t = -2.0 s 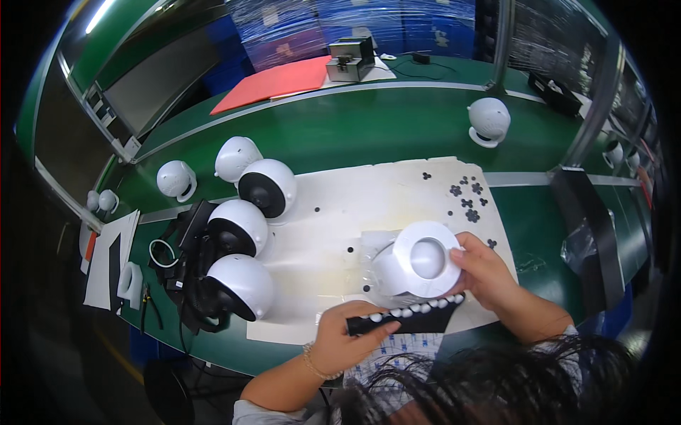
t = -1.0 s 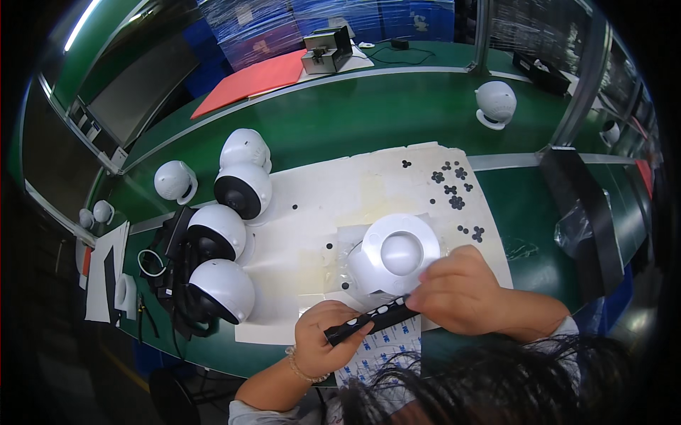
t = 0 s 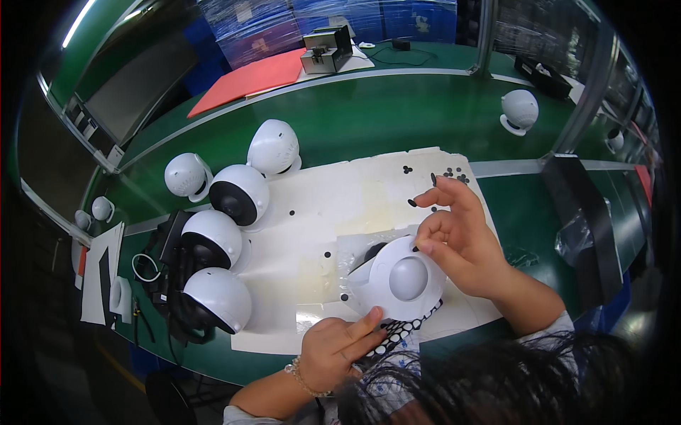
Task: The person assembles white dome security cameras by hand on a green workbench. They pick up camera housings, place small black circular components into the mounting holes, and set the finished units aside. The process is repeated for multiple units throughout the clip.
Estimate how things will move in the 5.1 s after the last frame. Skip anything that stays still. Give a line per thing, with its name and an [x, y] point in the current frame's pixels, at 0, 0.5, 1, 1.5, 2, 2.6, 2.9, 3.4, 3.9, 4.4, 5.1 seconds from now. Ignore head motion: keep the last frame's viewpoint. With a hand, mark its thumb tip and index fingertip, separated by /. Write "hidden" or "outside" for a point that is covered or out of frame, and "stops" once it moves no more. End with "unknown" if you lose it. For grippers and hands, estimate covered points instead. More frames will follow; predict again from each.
white dome camera: [396, 278] [393, 278] [384, 281] [383, 283] [389, 279] [402, 275] [404, 275] [410, 273] [512, 124] [548, 141] [548, 141]
white dome camera: [273, 148] [273, 148] [273, 148] [273, 148] [273, 148] [273, 148] [273, 148] [273, 148] [273, 148] [454, 103] [394, 279]
black adhesive pad sheet: [397, 334] [396, 335] [399, 334] [397, 333] [394, 336] [394, 334] [393, 334] [393, 334] [410, 326] [409, 327] [390, 328]
left hand: [364, 363]/[381, 330] [365, 352]/[381, 332] [372, 351]/[382, 332] [369, 351]/[381, 329] [366, 351]/[383, 327] [368, 349]/[384, 326] [370, 346]/[380, 326] [372, 347]/[383, 326] [374, 354]/[389, 327] [383, 349]/[394, 315] [371, 340]/[365, 325]
right hand: [428, 247]/[430, 179] [428, 256]/[422, 221] [396, 270]/[387, 220] [419, 296]/[411, 280] [417, 313]/[418, 309] [428, 330]/[426, 327] [443, 288]/[441, 282] [446, 284]/[439, 265] [499, 152]/[497, 147] [434, 125]/[443, 113] [448, 287]/[462, 248]

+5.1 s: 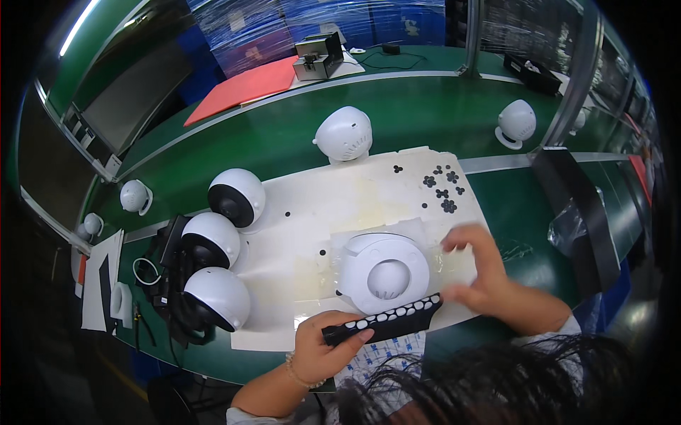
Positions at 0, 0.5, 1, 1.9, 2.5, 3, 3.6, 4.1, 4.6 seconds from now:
left hand: [366, 333]/[359, 319] [366, 332]/[354, 330] [367, 334]/[355, 334] [364, 344]/[367, 325] [359, 349]/[366, 325] [367, 346]/[367, 325] [362, 344]/[370, 324] [364, 345]/[368, 323] [368, 339]/[369, 320]
right hand: [438, 277]/[449, 238] [431, 314]/[422, 311] [419, 341]/[408, 347] [432, 260]/[441, 204] [433, 268]/[439, 248] [396, 260]/[392, 206] [401, 306]/[400, 301] [395, 308]/[392, 305] [469, 173]/[471, 156]

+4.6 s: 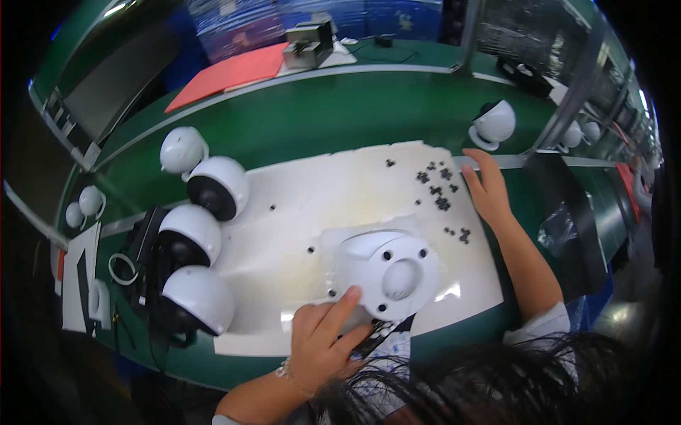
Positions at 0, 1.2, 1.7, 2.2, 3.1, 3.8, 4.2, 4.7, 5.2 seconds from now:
white dome camera: [386, 273] [392, 270] [376, 266] [371, 267] [391, 266] [397, 265] stops
black adhesive pad sheet: [381, 331] [388, 314] [394, 318] [400, 316] [410, 313] [408, 313] [387, 339] [404, 321] [406, 319]
left hand: [363, 343]/[365, 324] [385, 309]/[387, 294] [384, 317]/[387, 301] unknown
right hand: [464, 170]/[467, 153] [400, 297]/[394, 282] [402, 299]/[396, 292] [404, 297]/[398, 291] [438, 243]/[429, 226] [431, 264]/[428, 245] [409, 340]/[399, 332] [436, 294]/[437, 290] [429, 292]/[429, 289]

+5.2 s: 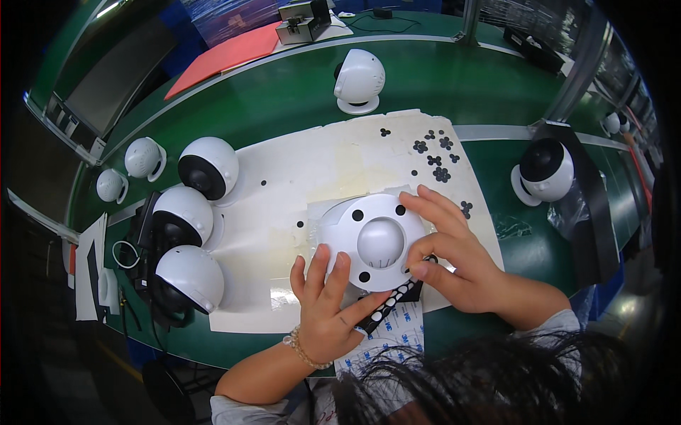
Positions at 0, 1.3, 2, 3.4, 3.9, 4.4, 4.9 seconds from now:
white dome camera: [371, 240] [484, 90] [585, 99] stops
white dome camera: [360, 81] [360, 81] [384, 166] [369, 236] [369, 236] [369, 236] [371, 248]
black adhesive pad sheet: [395, 299] [395, 298] [398, 304] [360, 323] [362, 321] [370, 316] [394, 301]
left hand: [361, 305]/[389, 291] [374, 319]/[371, 293] [363, 326]/[370, 306] [354, 323]/[360, 308] [353, 325]/[356, 311] [352, 319]/[357, 305] [346, 322]/[354, 311]
right hand: [416, 272]/[415, 269] [469, 117]/[474, 118] [424, 132]/[418, 138] [382, 334]/[365, 328] [383, 330]/[368, 328] [401, 312]/[375, 297] [412, 219]/[421, 141]

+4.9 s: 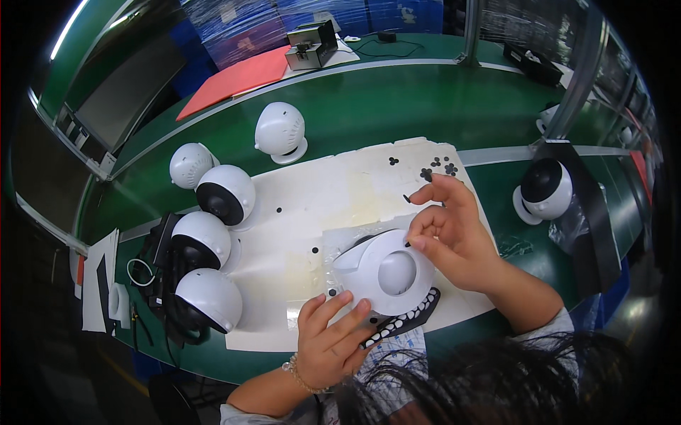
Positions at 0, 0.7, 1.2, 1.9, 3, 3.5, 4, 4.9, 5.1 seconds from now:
white dome camera: [384, 272] [380, 274] [373, 279] [377, 274] [375, 272] [377, 272] [385, 269] [387, 269] [408, 232]
left hand: [360, 340]/[367, 329] [366, 339]/[368, 328] [373, 339]/[370, 328] [375, 337]/[370, 326] [381, 337]/[365, 334] [382, 336]/[362, 334] [379, 335]/[360, 335] [379, 336]/[363, 331] [380, 346]/[371, 336]
right hand: [420, 245]/[428, 174] [417, 251]/[418, 208] [388, 258]/[376, 201] [412, 297]/[410, 284] [404, 305]/[402, 298] [406, 310]/[403, 301] [420, 323]/[421, 319] [430, 280]/[418, 266] [452, 209]/[438, 212]

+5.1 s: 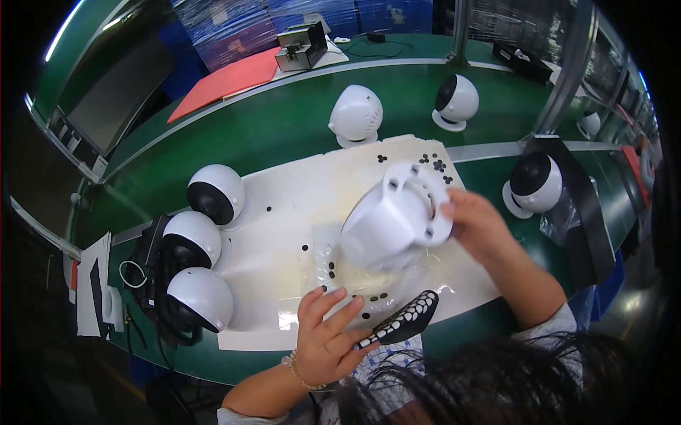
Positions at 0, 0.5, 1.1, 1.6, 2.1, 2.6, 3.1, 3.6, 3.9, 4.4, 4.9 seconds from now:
white dome camera: [394, 216] [423, 94] [490, 101] stops
white dome camera: [455, 101] [455, 101] [497, 119] [360, 272] [369, 267] stops
white dome camera: [355, 116] [355, 116] [355, 116] [355, 116] [428, 92] [491, 170] [498, 172] stops
black adhesive pad sheet: [402, 322] [404, 321] [410, 321] [412, 325] [416, 324] [376, 321] [363, 323] [369, 319] [370, 320] [370, 322] [371, 327]
left hand: [374, 342]/[364, 332] [360, 337]/[372, 314] [384, 345]/[395, 321] [372, 359]/[394, 336] [375, 358]/[394, 335] [358, 339]/[357, 317] [354, 331]/[353, 319] [349, 334]/[351, 320] [345, 336]/[351, 321] [344, 340]/[350, 324] [338, 344]/[348, 325]
right hand: [442, 203]/[427, 206] [422, 142]/[422, 130] [481, 132]/[487, 127] [382, 241]/[377, 235] [417, 110]/[438, 73] [492, 188]/[508, 148] [412, 318]/[405, 309] [426, 313]/[424, 309] [447, 312]/[462, 276] [438, 304]/[446, 256] [436, 298]/[443, 271]

